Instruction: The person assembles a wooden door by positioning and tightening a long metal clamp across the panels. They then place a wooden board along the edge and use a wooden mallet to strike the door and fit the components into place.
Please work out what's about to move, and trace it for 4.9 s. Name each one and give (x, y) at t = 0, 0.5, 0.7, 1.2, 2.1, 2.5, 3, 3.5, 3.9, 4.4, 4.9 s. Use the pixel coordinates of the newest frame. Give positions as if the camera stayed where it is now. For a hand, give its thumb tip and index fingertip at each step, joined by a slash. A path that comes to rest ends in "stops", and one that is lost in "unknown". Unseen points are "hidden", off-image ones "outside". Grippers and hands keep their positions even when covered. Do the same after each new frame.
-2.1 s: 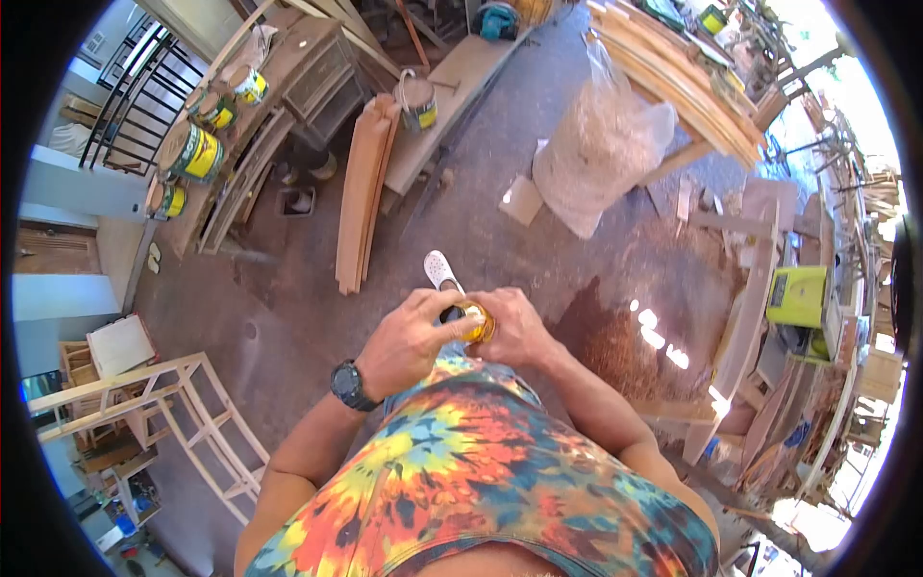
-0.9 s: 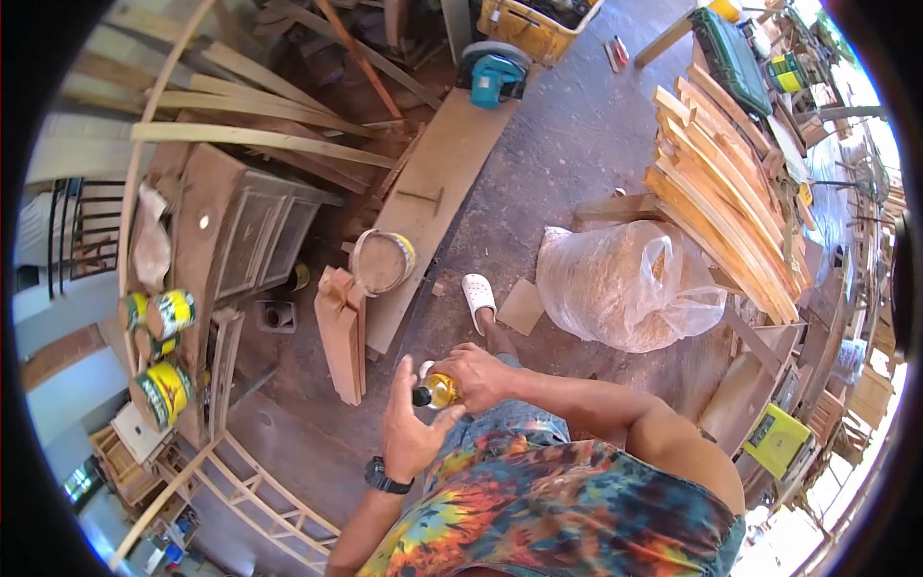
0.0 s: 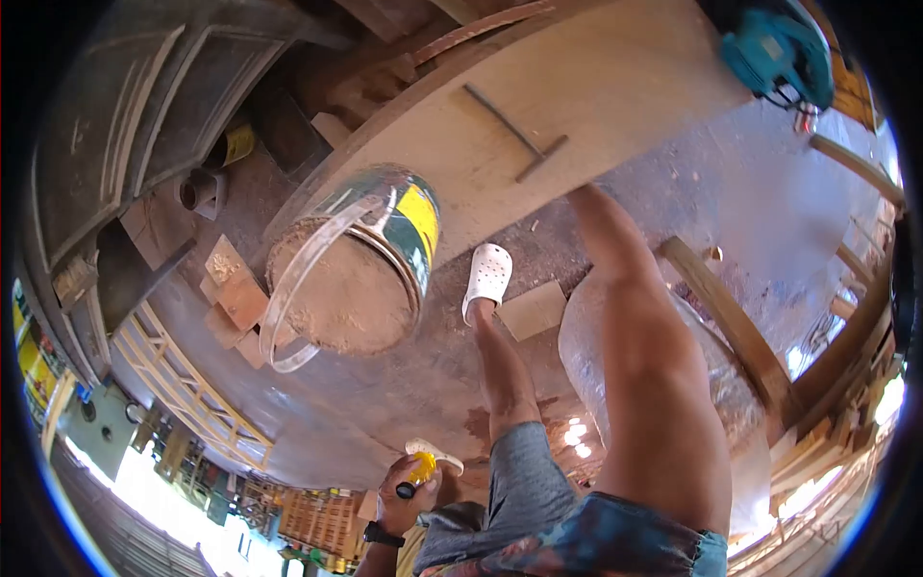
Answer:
small bottle of yellow liquid with black cap: (417, 473) (412, 460) (403, 479) (405, 549) (403, 567) (416, 565) (432, 559) (462, 562) (489, 565) (531, 562) (570, 558)
long metal bar clamp: hidden hidden (486, 288) (396, 426) (327, 519) (317, 530) (363, 547) (410, 552) (442, 557) (493, 560) (533, 554)
left hand: (433, 486)/(421, 463) (427, 474)/(413, 452) (414, 492)/(400, 474) (402, 570)/(389, 556) outside outside (426, 574)/(430, 570) (456, 574)/(460, 572) (483, 576)/(488, 573) (527, 572)/(531, 570) (566, 567)/(570, 565)
right hand: (546, 163)/(543, 146) (536, 201)/(527, 187) (517, 265)/(512, 254) (418, 422)/(418, 402) (334, 523)/(340, 522) (326, 529)/(328, 528) (368, 545)/(367, 544) (409, 550)/(407, 549) (441, 555)/(438, 555) (487, 559)/(485, 560) (531, 554)/(528, 555)

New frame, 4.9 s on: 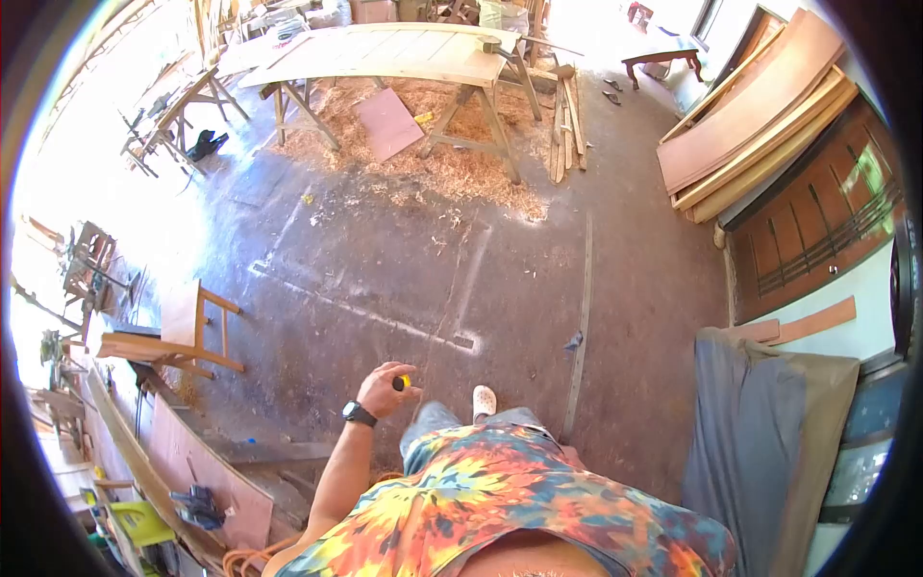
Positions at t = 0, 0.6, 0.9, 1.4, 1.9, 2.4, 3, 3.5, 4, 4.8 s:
small bottle of yellow liquid with black cap: (402, 382) (345, 193) (351, 115) (374, 55) (383, 43) stops
long metal bar clamp: (574, 397) (514, 179) (487, 108) (469, 45) (453, 35) (453, 33) (469, 17) (461, 17) (469, 13) (476, 34)
left hand: (418, 392)/(411, 370) (351, 185)/(352, 178) (357, 108)/(360, 102) (379, 48)/(383, 44) (388, 34)/(389, 33) (394, 34)/(394, 32) (411, 9)/(409, 8) (464, 3)/(472, 9) outside (480, 16)/(480, 19)
right hand: (554, 439)/(554, 453) (500, 207)/(498, 217) (470, 128)/(467, 136) (455, 53)/(452, 58) (432, 44)/(429, 48) (438, 40)/(437, 44) (461, 21)/(460, 27) (451, 28)/(449, 31) (457, 28)/(454, 31) (465, 45)/(464, 50)

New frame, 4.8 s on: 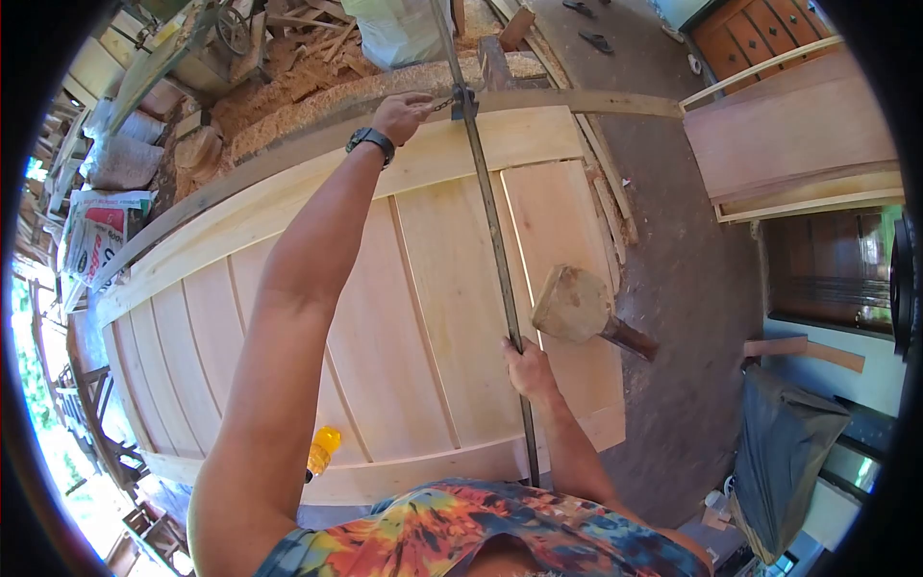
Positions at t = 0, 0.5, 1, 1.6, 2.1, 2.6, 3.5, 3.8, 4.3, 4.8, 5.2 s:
long metal bar clamp: (499, 252) (502, 250) (505, 259) (499, 245) (501, 249) (504, 252) (521, 379) (518, 379) (516, 319) (510, 297) (509, 284)
left hand: (431, 102)/(429, 100) (473, 90)/(470, 106) (479, 94)/(461, 120) (418, 122)/(414, 99) (425, 113)/(420, 86) (428, 113)/(428, 112) (405, 140)/(411, 132) (407, 128)/(412, 129) (454, 170)/(446, 170) stops
right hand: (505, 341)/(510, 354) (508, 337)/(514, 343) (514, 346)/(529, 344) (516, 353)/(529, 357) (514, 353)/(529, 351) (516, 358)/(533, 354) (536, 553)/(554, 533) (543, 553)/(548, 546) (543, 546)/(551, 540) (535, 503)/(542, 500) (536, 492)/(552, 478)

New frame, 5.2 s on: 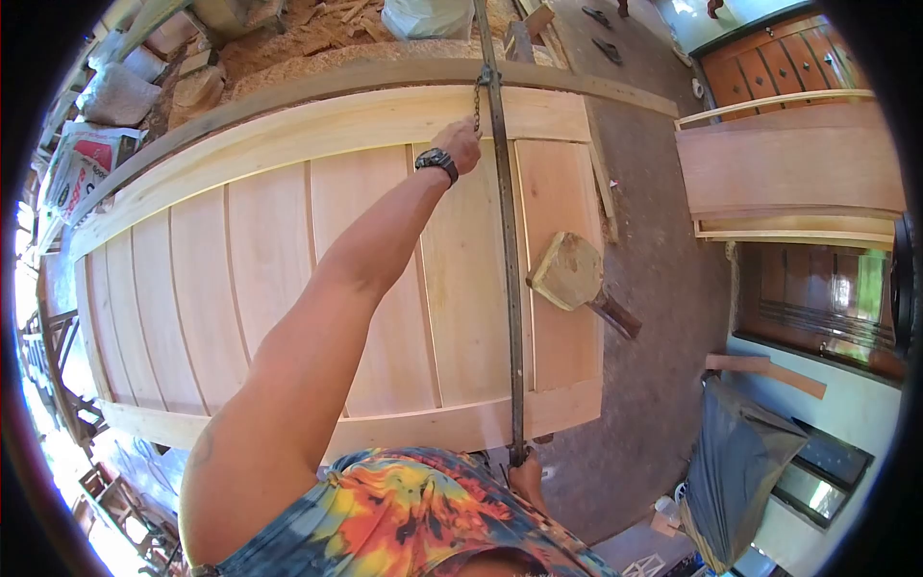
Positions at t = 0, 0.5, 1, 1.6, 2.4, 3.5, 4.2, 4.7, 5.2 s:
long metal bar clamp: (511, 245) (510, 248) (511, 248) (510, 301) (513, 246) (517, 231) (516, 229) (513, 253) (526, 367)
left hand: (479, 132)/(472, 131) (476, 134)/(473, 129) (470, 137)/(471, 127) (427, 80)/(430, 78) (456, 74)/(452, 75) (473, 69)/(466, 71) (481, 73)/(474, 75) (512, 152)/(492, 135) (514, 461)/(508, 447)
right hand: (510, 463)/(525, 450) (498, 489)/(526, 472) (503, 490)/(526, 476) (534, 500)/(560, 471) (512, 484)/(518, 478) (522, 484)/(528, 483) (524, 476)/(527, 467) (514, 479)/(518, 474) (557, 516)/(563, 506)

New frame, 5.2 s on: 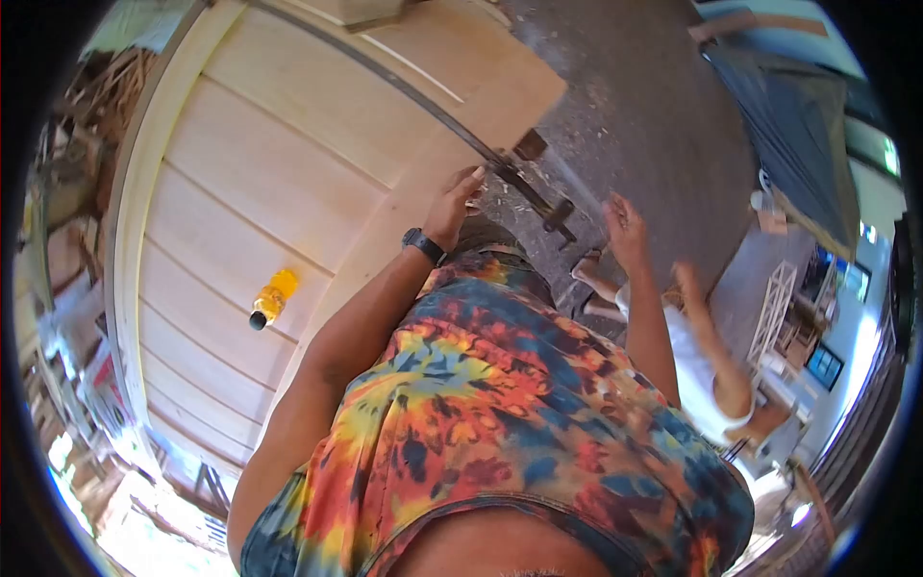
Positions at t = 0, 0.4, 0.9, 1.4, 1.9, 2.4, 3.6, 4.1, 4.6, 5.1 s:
long metal bar clamp: (404, 87) (406, 94) (431, 106) (433, 100) (420, 96) (431, 96) (410, 88) (407, 81) (426, 96) (405, 80)
left hand: (479, 176)/(480, 175) (510, 161)/(492, 162) (515, 152)/(487, 156) (508, 164)/(481, 157) (503, 161)/(478, 157) (505, 164)/(479, 160) (517, 164)/(495, 167) (499, 153)/(474, 155) (494, 154)/(479, 156) (500, 147)/(486, 149)
right hand: (603, 215)/(607, 203) (567, 216)/(541, 231) (546, 269)/(526, 242) (561, 250)/(543, 227) (579, 231)/(560, 196) (610, 236)/(596, 201) (574, 215)/(576, 182) (542, 289)/(524, 285) (568, 248)/(561, 250) (529, 241)/(522, 241)

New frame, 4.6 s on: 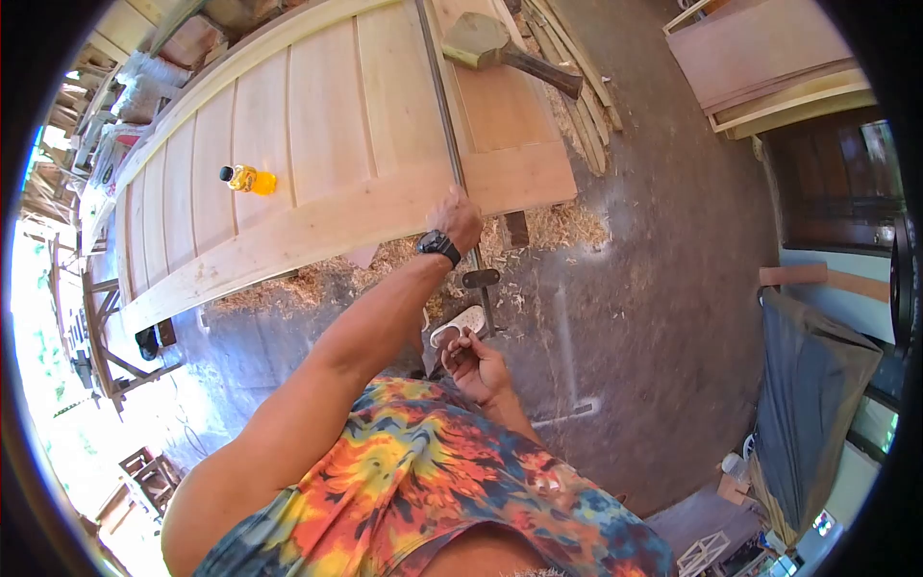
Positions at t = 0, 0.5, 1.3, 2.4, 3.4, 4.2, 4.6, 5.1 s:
long metal bar clamp: (446, 115) (450, 106) (452, 111) (455, 136) (453, 109) (453, 117) (453, 108) (462, 164)
left hand: (469, 203)/(459, 200) (479, 202)/(469, 199) (485, 203)/(466, 193) (435, 183)/(413, 156) stops
right hand: (476, 335)/(469, 332) (460, 323)/(455, 319) (572, 303)/(555, 307) (461, 298)/(445, 302) (531, 325)/(542, 339) (440, 302)/(435, 318) (475, 316)/(459, 314) (447, 322)/(449, 330)

